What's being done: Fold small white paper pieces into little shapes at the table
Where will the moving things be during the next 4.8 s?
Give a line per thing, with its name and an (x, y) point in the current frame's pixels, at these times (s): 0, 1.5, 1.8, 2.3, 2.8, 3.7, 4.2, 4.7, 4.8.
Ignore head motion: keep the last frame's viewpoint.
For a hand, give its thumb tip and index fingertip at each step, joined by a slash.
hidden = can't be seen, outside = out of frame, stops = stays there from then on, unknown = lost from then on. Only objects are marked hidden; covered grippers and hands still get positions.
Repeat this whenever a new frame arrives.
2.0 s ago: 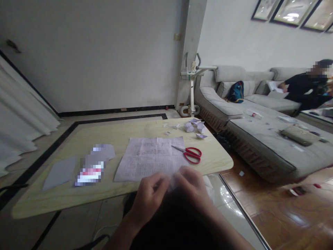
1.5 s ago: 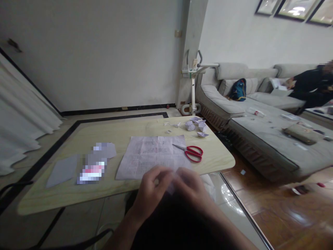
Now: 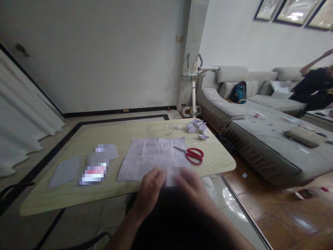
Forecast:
small folded white paper: (171, 178) (172, 179) (174, 180) (175, 173) (170, 178) (175, 181) (177, 184) stops
left hand: (165, 173)/(163, 184) (167, 170)/(167, 179) (171, 176)/(171, 185) (166, 174)/(166, 178) (168, 172)/(171, 173) (169, 178)/(176, 177) (172, 184)/(180, 181) (171, 179)/(177, 178) (176, 182)/(181, 179)
right hand: (175, 176)/(182, 185) (176, 177)/(182, 186) (178, 175)/(184, 185) (179, 174)/(184, 183) (173, 183)/(173, 183) (181, 178)/(179, 184) (183, 178)/(183, 184) stops

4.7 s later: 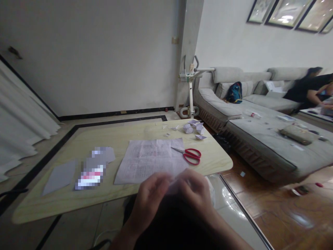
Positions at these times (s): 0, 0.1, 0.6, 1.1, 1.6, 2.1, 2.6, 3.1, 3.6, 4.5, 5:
left hand: (168, 180)/(173, 179) (172, 183)/(178, 180) (177, 185)/(182, 182) (175, 182)/(181, 182) (173, 181)/(180, 182) (175, 182)/(181, 180) (173, 180)/(178, 179) (170, 177)/(176, 181) (175, 178)/(177, 178) (175, 178)/(179, 178) (175, 179)/(180, 181)
right hand: (181, 181)/(178, 187) (182, 181)/(179, 186) (179, 179)/(177, 183) (180, 180)/(179, 184) (179, 179)/(177, 185) (180, 178)/(179, 182) (176, 178)/(174, 183) (177, 175)/(176, 181) (175, 175)/(174, 180) (175, 174)/(176, 183) (175, 174)/(179, 184)

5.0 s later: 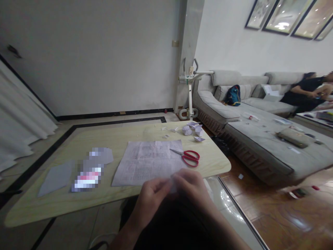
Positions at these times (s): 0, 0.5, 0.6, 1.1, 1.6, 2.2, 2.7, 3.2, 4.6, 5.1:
left hand: (174, 181)/(178, 183) (172, 181)/(176, 184) (173, 182)/(176, 184) (174, 182)/(177, 186) (171, 184)/(173, 196) (168, 185)/(171, 194) (169, 184)/(171, 195) (169, 187)/(164, 205) (165, 184)/(170, 178) (164, 180)/(167, 184)

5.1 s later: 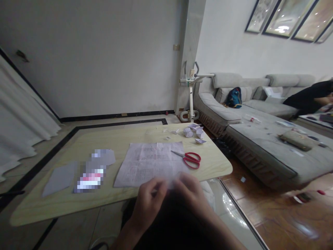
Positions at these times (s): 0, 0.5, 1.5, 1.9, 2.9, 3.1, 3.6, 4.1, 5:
small folded white paper: (170, 183) (168, 183) (172, 183) (170, 183) (164, 187) stops
left hand: (166, 182)/(169, 186) (164, 180)/(164, 190) (172, 182)/(173, 180) (169, 181)/(172, 178) (170, 187)/(166, 188) (170, 188)/(170, 188) (168, 187)/(168, 189) (166, 186)/(165, 192) (166, 184)/(166, 192)
right hand: (174, 180)/(182, 190) (174, 179)/(180, 189) (174, 181)/(172, 183) (171, 181)/(171, 183) (171, 183)/(175, 190) (172, 181)/(175, 189) (172, 183)/(176, 188) (170, 185)/(178, 192) (171, 187)/(178, 196)

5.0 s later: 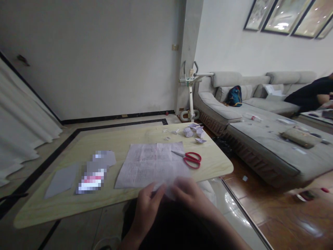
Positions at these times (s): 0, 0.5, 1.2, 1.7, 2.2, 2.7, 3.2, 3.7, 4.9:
small folded white paper: (166, 189) (171, 197) (175, 202) (168, 191) (165, 192) (166, 188) (169, 186) (173, 186) (169, 189)
left hand: (166, 184)/(167, 192) (170, 189)/(172, 200) (169, 192)/(167, 208) (168, 189)/(170, 200) (166, 190)/(165, 195) (168, 188)/(168, 201) (167, 188)/(166, 200) (167, 187)/(169, 193) (164, 182)/(165, 189)
right hand: (171, 187)/(179, 196) (172, 189)/(179, 198) (172, 192)/(181, 201) (173, 183)/(180, 196) (171, 189)/(178, 199) (170, 189)/(178, 200) (170, 191)/(171, 202) (171, 193)/(170, 200) (172, 197)/(166, 188)

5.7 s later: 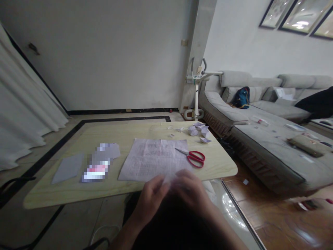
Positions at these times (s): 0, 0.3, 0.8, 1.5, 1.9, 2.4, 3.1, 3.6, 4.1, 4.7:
left hand: (169, 182)/(170, 178) (170, 185)/(172, 182) (168, 183)/(168, 190) (169, 186)/(170, 188) (168, 185)/(170, 189) (167, 185)/(169, 189) (165, 182)/(166, 187) (164, 182)/(166, 186) (163, 181)/(163, 178) (170, 184)/(171, 187)
right hand: (175, 187)/(172, 187) (178, 183)/(175, 185) (177, 185)/(177, 189) (177, 184)/(177, 188) (179, 183)/(177, 187) (176, 187)/(175, 190) (178, 183)/(178, 187) (180, 180)/(181, 185) (177, 182)/(178, 174) (174, 182)/(177, 190)

